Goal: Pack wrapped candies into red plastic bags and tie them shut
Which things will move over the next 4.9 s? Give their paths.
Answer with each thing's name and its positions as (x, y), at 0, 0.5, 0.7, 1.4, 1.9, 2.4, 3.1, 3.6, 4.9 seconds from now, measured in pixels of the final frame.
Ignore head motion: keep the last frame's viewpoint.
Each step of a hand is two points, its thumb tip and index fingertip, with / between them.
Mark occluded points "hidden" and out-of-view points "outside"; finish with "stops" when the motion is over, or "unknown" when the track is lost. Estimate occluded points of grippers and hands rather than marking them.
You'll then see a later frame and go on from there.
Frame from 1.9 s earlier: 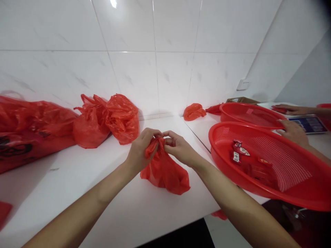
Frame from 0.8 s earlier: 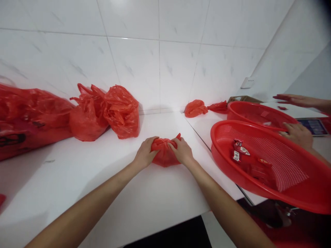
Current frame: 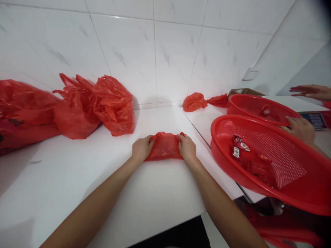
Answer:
small red plastic bag: (165, 147) (165, 148) (165, 148) (161, 149) (147, 159) (68, 157) stops
small red plastic bag: hidden hidden hidden hidden hidden hidden hidden (175, 85) (149, 154)
red bag stuffed with spare bags: (114, 105) (114, 105) (114, 105) (114, 105) (114, 105) (113, 106) (169, 109) (168, 115) (160, 103)
left hand: (155, 138)/(154, 145) (155, 140)/(154, 142) (155, 140)/(154, 142) (131, 137)/(135, 137) (140, 153)/(139, 156) (115, 129)/(105, 114) (166, 107)/(169, 97) (164, 69)/(167, 81) (140, 134)/(142, 142)
right hand: (182, 141)/(176, 138) (179, 142)/(175, 137) (179, 141)/(176, 139) (179, 135)/(183, 144) (185, 133)/(185, 131) (175, 140)/(175, 138) (181, 134)/(183, 128) (167, 134)/(167, 120) (156, 156)/(156, 146)

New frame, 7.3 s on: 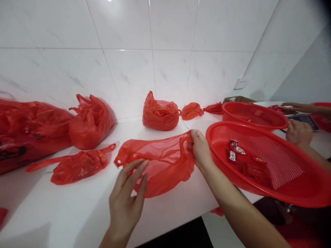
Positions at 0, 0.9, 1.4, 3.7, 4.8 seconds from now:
small red plastic bag: (158, 164) (157, 149) (159, 150) (160, 162) (152, 167)
left hand: (147, 175)/(149, 161) (150, 139)/(153, 135) (153, 129)/(154, 126) (146, 160)/(137, 144) (143, 163)/(132, 142)
right hand: (191, 129)/(190, 138) (220, 127)/(222, 128) unknown

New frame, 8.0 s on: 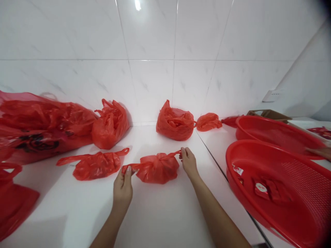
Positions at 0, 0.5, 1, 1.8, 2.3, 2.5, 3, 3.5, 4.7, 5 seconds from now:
small red plastic bag: (158, 169) (161, 169) (164, 169) (160, 161) (135, 177) (101, 184) (101, 167) stops
small red plastic bag: hidden hidden hidden hidden hidden hidden (182, 119) (182, 104) (161, 168) (162, 180)
left hand: (130, 167)/(135, 170) (151, 154)/(152, 157) (154, 154)/(154, 157) (137, 148)/(138, 144) (142, 166)/(135, 169) (105, 176)/(106, 172) (136, 195)/(131, 202) (128, 173)/(121, 176) (141, 159)/(139, 161) (144, 163)/(143, 164)
right hand: (182, 148)/(181, 155) (172, 150)/(171, 153) (176, 152)/(177, 155) (186, 148)/(183, 153) (185, 149)/(185, 150) (184, 150)/(184, 152) (185, 118)/(184, 117) (196, 104)/(193, 99) (190, 191)/(178, 193) (181, 186)/(178, 187)

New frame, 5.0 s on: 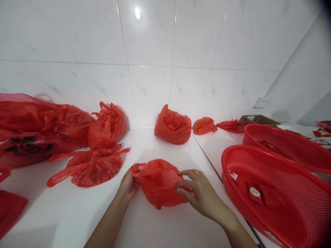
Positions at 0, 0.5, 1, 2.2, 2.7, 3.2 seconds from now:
small red plastic bag: (159, 183) (155, 187) (166, 185) (170, 184) (162, 191) (163, 185)
red plastic colander basket: (278, 196) (278, 196) (278, 196) (238, 181) (241, 179) (241, 179)
red and gold wrapped candies: hidden hidden hidden (206, 167) (160, 179) (165, 177)
left hand: (141, 166)/(140, 167) (138, 174)/(142, 178) (161, 176)/(159, 167) (163, 174)/(160, 167) (147, 173)/(147, 165) (147, 172)/(140, 160)
right hand: (178, 189)/(175, 190) (177, 192)/(172, 171) (190, 188)/(185, 169) (209, 171)/(205, 164) (158, 183)/(160, 175) (209, 167)/(207, 152)

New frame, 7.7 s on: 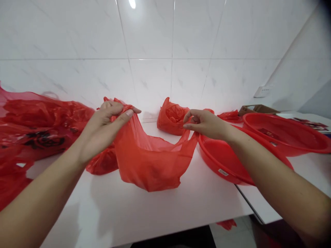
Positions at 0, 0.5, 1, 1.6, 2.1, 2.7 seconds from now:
small red plastic bag: (153, 162) (158, 157) (146, 157) (157, 169) (151, 165) (154, 162)
left hand: (134, 110)/(140, 112) (164, 124)/(164, 132) (156, 130)/(156, 137) (148, 137)/(155, 132) (127, 166)/(126, 177) (147, 148)/(150, 150)
right hand: (185, 127)/(186, 125) (146, 115)/(142, 112) (158, 134)/(155, 129) (157, 137)/(153, 140) (172, 135)/(176, 141) (161, 148)/(162, 148)

